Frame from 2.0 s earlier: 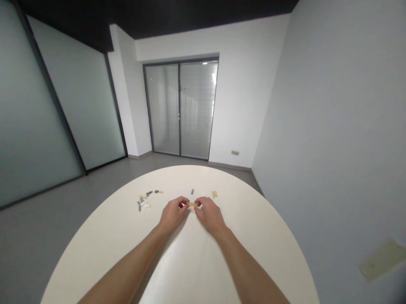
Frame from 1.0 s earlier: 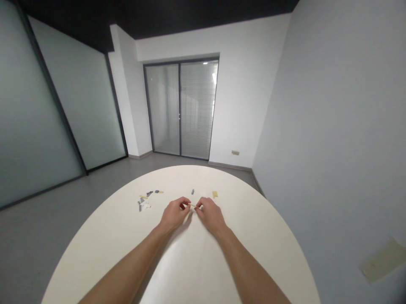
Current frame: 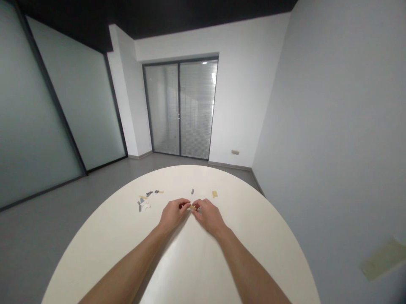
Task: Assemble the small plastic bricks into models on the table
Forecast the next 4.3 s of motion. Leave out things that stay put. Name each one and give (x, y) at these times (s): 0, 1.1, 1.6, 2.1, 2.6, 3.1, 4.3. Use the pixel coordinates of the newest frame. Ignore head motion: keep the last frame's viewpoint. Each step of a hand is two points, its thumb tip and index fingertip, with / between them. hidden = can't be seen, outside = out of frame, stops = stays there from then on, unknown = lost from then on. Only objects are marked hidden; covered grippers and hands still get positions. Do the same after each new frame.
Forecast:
tan plastic brick piece: (192, 207) (192, 206) (198, 205) (203, 203) (211, 196) (215, 194) (215, 193)
right hand: (194, 210)/(193, 207) (196, 209)/(195, 208) (203, 207)/(202, 206) (207, 206)/(206, 205) (214, 200)/(213, 198) (217, 194)/(218, 194) (216, 194)/(218, 193)

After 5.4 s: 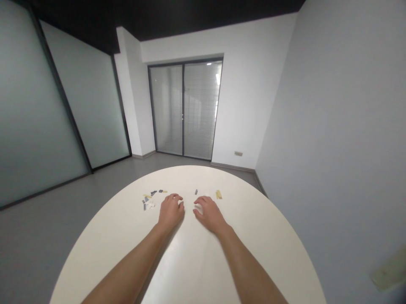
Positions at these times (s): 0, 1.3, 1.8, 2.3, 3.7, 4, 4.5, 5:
left hand: (181, 203)/(183, 200) (190, 210)/(192, 194) (187, 208)/(189, 193) (191, 210)/(193, 201) (193, 211)/(196, 208) stops

